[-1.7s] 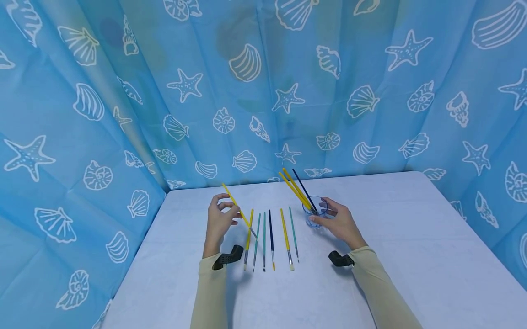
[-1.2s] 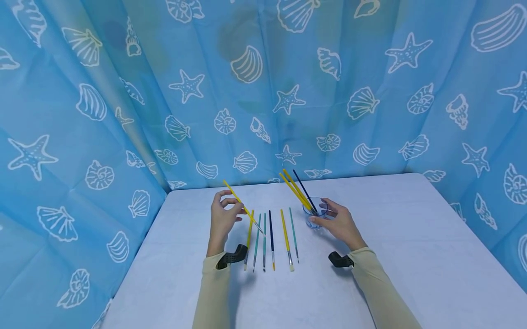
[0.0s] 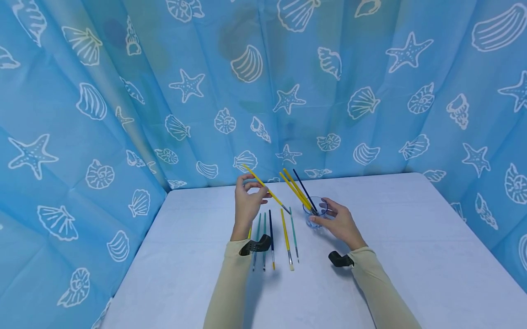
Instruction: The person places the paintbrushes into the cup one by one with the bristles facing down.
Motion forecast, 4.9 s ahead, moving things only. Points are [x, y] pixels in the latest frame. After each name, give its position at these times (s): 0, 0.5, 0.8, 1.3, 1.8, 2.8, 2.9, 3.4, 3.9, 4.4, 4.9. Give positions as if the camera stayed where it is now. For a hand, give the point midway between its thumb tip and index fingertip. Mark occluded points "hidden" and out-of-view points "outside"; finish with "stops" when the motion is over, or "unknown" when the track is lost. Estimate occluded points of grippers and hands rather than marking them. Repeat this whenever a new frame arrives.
thin yellow paintbrush: [267, 189] [276, 186] [283, 184] [289, 184] [294, 187] [298, 196] stops
left hand: [265, 180] [274, 177] [280, 175] [287, 176] [292, 180] [294, 185] [293, 184] [276, 184] [255, 194] [248, 202] [251, 218]

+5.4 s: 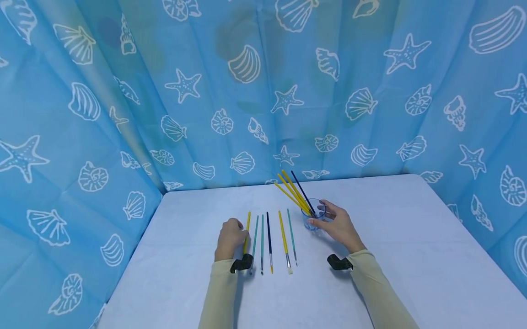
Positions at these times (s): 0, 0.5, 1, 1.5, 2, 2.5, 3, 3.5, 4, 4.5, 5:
yellow flat paintbrush: [246, 241] [243, 244] [243, 240] [249, 234] [252, 221] [256, 208] [265, 196] [274, 190] [285, 190] [291, 193] [295, 196]
left hand: [250, 229] [250, 230] [246, 220] [247, 209] [247, 200] [249, 193] [258, 185] [267, 179] [278, 178] [286, 181] [291, 185]

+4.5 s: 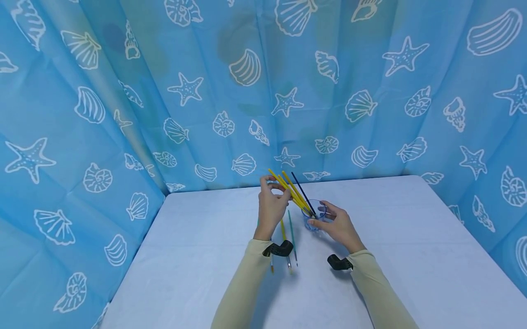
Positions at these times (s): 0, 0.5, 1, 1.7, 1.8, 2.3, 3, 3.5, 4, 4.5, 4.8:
teal fine-tipped paintbrush: [257, 240] [257, 240] [257, 240] [257, 240] [257, 240] [257, 240] [257, 240] [256, 241] [252, 244] [245, 244] [244, 241]
left hand: [286, 182] [291, 186] [289, 186] [268, 188] [265, 190] [256, 203] [256, 220] [257, 229] [256, 231] [254, 233] [249, 226]

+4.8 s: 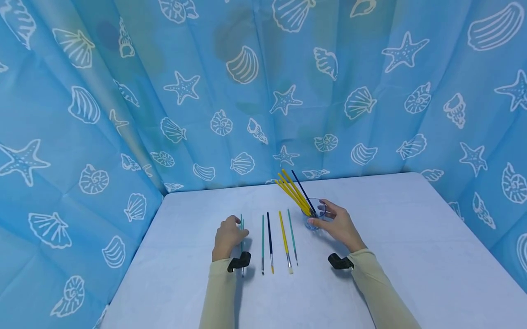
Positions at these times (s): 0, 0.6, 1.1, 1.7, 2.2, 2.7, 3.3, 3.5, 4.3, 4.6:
teal fine-tipped paintbrush: [242, 246] [248, 233] [255, 221] [263, 210] [271, 202] [277, 193] [287, 193] [290, 195] [295, 197] [296, 199]
left hand: [248, 225] [248, 212] [249, 204] [256, 198] [262, 191] [271, 185] [282, 182] [284, 183] [291, 187] [292, 188]

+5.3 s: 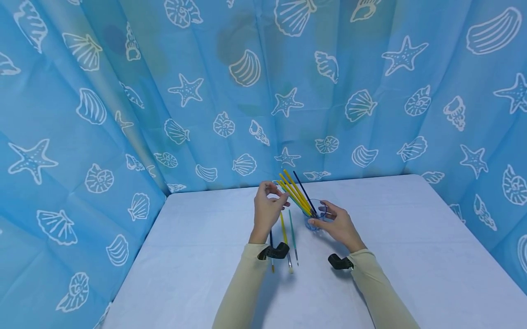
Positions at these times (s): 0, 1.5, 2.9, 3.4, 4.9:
teal dark-tipped paintbrush: [264, 243] [264, 243] [261, 245] [255, 247] [253, 217]
left hand: [286, 188] [262, 209] [266, 233] [264, 233] [248, 200]

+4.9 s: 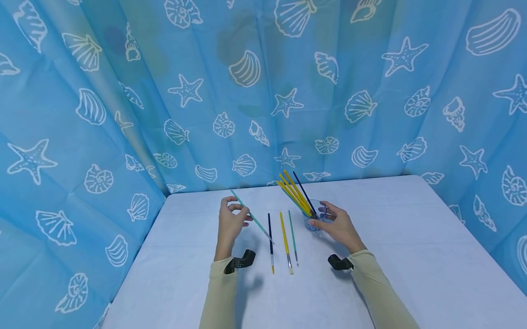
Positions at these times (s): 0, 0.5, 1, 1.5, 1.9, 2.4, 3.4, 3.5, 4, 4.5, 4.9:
teal dark-tipped paintbrush: [253, 218] [259, 210] [269, 202] [277, 194] [284, 190] [290, 192] [297, 199] stops
left hand: [248, 201] [252, 196] [260, 190] [269, 184] [278, 181] [287, 182] [295, 188] [294, 189] [288, 188] [273, 192] [265, 203]

